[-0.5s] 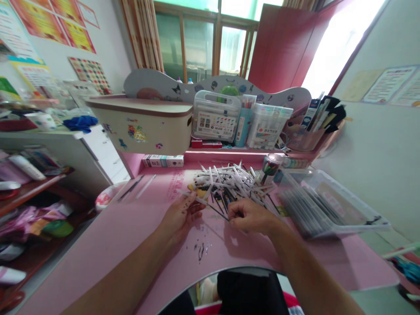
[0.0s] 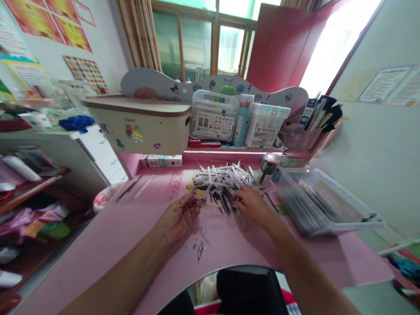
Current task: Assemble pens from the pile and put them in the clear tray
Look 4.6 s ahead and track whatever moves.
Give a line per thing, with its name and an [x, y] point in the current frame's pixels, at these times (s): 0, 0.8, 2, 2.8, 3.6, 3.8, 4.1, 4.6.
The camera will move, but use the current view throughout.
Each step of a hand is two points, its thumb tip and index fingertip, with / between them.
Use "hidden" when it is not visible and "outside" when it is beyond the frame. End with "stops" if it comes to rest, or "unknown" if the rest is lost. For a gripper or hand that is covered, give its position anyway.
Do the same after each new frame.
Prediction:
translucent white pen: [194, 197] [195, 196] [198, 199] [199, 199] [199, 200] [199, 200] [198, 200] [183, 196]
left hand: [193, 194]/[195, 194] [196, 195]/[196, 194] [203, 199]/[202, 196] [206, 200]/[203, 196] [207, 201]/[205, 197] [207, 201]/[206, 197] [207, 202]/[207, 198] [192, 189]/[190, 193]
right hand: [235, 201]/[231, 203] [234, 208]/[230, 206] [219, 204]/[220, 204] [221, 201]/[219, 203] [221, 202]/[222, 208] [221, 200]/[222, 209] [221, 199]/[223, 212] [219, 208]/[218, 211]

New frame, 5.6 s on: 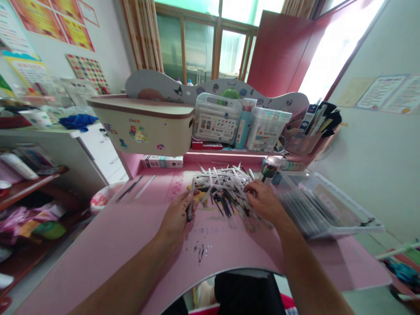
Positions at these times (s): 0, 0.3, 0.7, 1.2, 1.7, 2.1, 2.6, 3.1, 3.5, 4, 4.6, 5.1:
translucent white pen: [192, 199] [192, 200] [196, 202] [220, 209] [224, 207] [223, 206] [240, 198] [336, 195] hidden hidden hidden hidden
translucent white pen: hidden hidden hidden hidden hidden hidden hidden hidden hidden hidden [240, 221] [199, 200]
left hand: [197, 194]/[199, 194] [198, 194]/[199, 194] [202, 197]/[203, 196] [220, 215]/[223, 214] [223, 216]/[225, 217] [218, 216]/[228, 213] [220, 218]/[221, 200] [215, 211]/[215, 197] [216, 211]/[215, 198] [215, 212]/[216, 205] [223, 220]/[224, 215] [202, 197]/[204, 199]
right hand: [250, 193]/[244, 194] [249, 213]/[247, 216] [242, 218]/[240, 218] [236, 191]/[238, 192] [230, 195]/[229, 202] [226, 196]/[227, 205] [255, 185]/[256, 182] [322, 177]/[327, 177] [316, 183]/[311, 176] [268, 219]/[264, 219] [270, 232]/[269, 234] [231, 197]/[230, 201]

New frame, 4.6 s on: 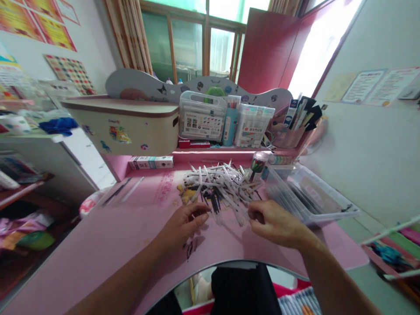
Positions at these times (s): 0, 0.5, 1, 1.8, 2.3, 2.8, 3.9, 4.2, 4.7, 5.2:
translucent white pen: [226, 215] [186, 198] [184, 198] [185, 198] [185, 199] [195, 204] [184, 196] stops
black ink refill: hidden hidden [214, 205] [204, 206] [203, 207] hidden hidden hidden hidden hidden
left hand: [208, 216]/[211, 211] [189, 194]/[191, 196] [184, 194]/[186, 194] [178, 193]/[182, 193] [181, 192]/[184, 192] [191, 196]/[193, 197] [182, 194]/[185, 194] [182, 194]/[186, 193] [184, 194]/[187, 191] [187, 194]/[189, 191]
right hand: [255, 224]/[253, 225] [219, 194]/[218, 197] [221, 200]/[221, 201] [222, 218]/[220, 218] [221, 219]/[219, 219] [209, 206]/[209, 208] [208, 201]/[205, 203] [209, 200]/[202, 194] [204, 200]/[205, 196] [205, 198]/[205, 196]

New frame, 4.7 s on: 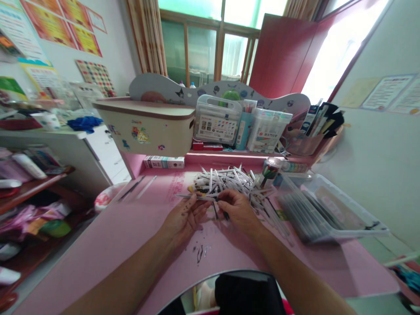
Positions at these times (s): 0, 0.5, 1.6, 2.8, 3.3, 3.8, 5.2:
translucent white pen: [198, 198] [199, 198] [198, 198] [200, 199] [201, 199] [197, 202] [203, 219]
left hand: [197, 196]/[200, 193] [200, 196]/[201, 193] [202, 198]/[202, 194] [202, 199]/[203, 197] [202, 199]/[203, 195] [198, 196]/[201, 199] [211, 205]/[212, 204]
right hand: [217, 203]/[217, 199] [217, 202]/[218, 200] [219, 200]/[219, 203] [218, 203]/[219, 205] [220, 198]/[221, 203] [245, 183]/[244, 184] [238, 211]/[236, 211]

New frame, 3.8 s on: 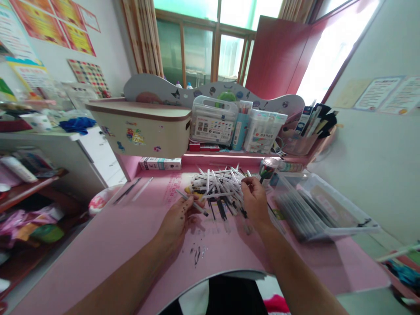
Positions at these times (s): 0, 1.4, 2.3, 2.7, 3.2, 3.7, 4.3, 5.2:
translucent white pen: [194, 204] [200, 220] [220, 208] [220, 208] [219, 209] [218, 205] [326, 175] hidden
left hand: [194, 197]/[198, 200] [208, 206]/[209, 205] unknown
right hand: [242, 183]/[241, 184] [235, 211]/[233, 211] [228, 197]/[227, 198] [228, 197]/[226, 199] [223, 200]/[223, 202] [221, 199]/[222, 201] [335, 162]/[346, 150] [302, 185]/[298, 181]

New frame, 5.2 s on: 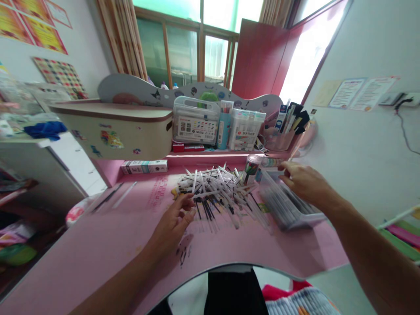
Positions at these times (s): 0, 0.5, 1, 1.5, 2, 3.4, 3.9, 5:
translucent white pen: hidden hidden [199, 215] [181, 206] [179, 202] [178, 201] [181, 202] [183, 203]
black ink refill: hidden hidden hidden hidden [215, 199] [206, 206] hidden hidden
left hand: [194, 210]/[194, 197] [195, 211]/[198, 205] [201, 217]/[202, 211] [175, 194]/[182, 201] [181, 202]/[181, 198] [176, 198]/[179, 197] [182, 202]/[184, 202] [184, 201]/[186, 198]
right hand: [280, 178]/[277, 174] [237, 221]/[238, 223] [212, 230]/[213, 234] [228, 204]/[227, 207] [228, 205]/[228, 209] [226, 212]/[231, 212] [222, 195]/[220, 198] [205, 208]/[205, 205]

